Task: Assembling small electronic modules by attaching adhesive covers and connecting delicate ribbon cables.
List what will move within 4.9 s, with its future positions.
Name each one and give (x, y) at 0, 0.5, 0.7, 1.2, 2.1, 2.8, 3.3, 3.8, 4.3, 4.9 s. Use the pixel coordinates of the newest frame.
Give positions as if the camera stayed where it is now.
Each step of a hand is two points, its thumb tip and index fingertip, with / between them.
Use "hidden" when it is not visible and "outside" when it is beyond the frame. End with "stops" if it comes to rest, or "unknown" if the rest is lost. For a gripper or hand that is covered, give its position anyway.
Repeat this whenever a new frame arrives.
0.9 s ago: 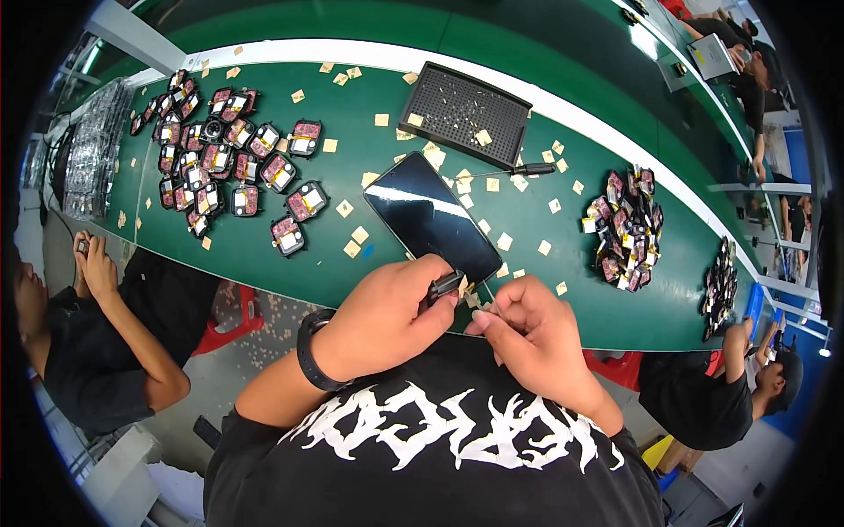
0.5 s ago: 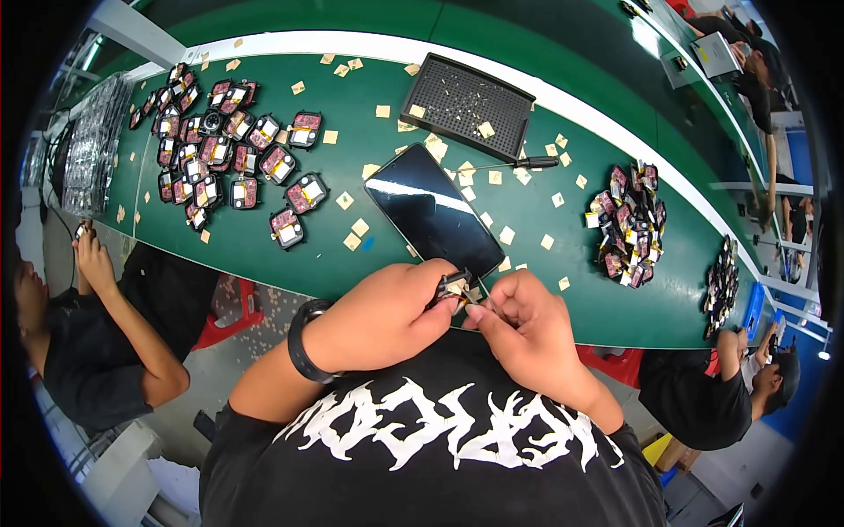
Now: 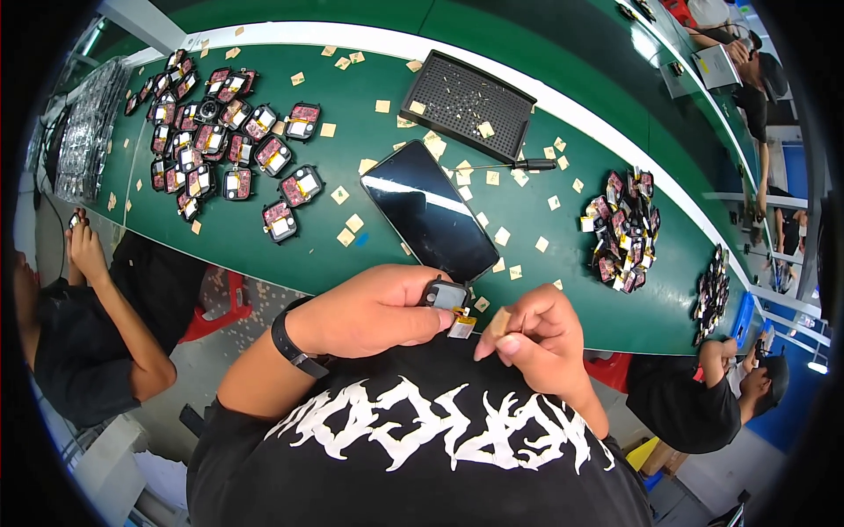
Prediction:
tan adhesive backing square: (500, 321) (500, 339) (497, 326) (475, 312) (519, 278) (508, 292) (486, 303) (502, 293) (489, 282) (473, 270)
right hand: (486, 344)/(507, 324) (477, 334)/(476, 307) (476, 332)/(475, 310) (463, 327)/(466, 312) (491, 297)/(484, 299) (482, 306)/(482, 302) (468, 318)/(468, 304) (461, 316)/(467, 310) (460, 311)/(477, 298) (453, 313)/(455, 303)

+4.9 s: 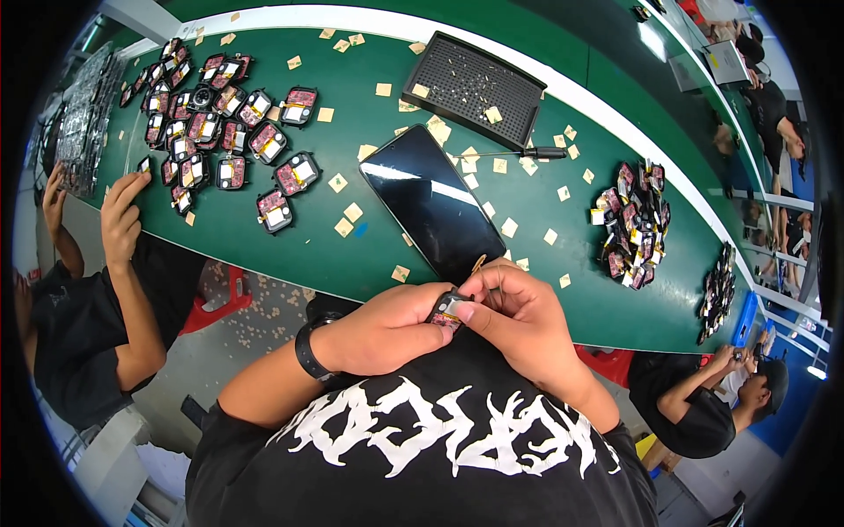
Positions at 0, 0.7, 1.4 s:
small black electronic module with battery: (448, 310) (388, 306) (357, 330)
tan adhesive backing square: (479, 263) (428, 254) (292, 267)
left hand: (450, 330)/(445, 329) (395, 306)/(397, 322) (367, 336)/(368, 331)
right hand: (457, 308)/(459, 298) (421, 285)/(414, 272) (331, 260)/(329, 249)

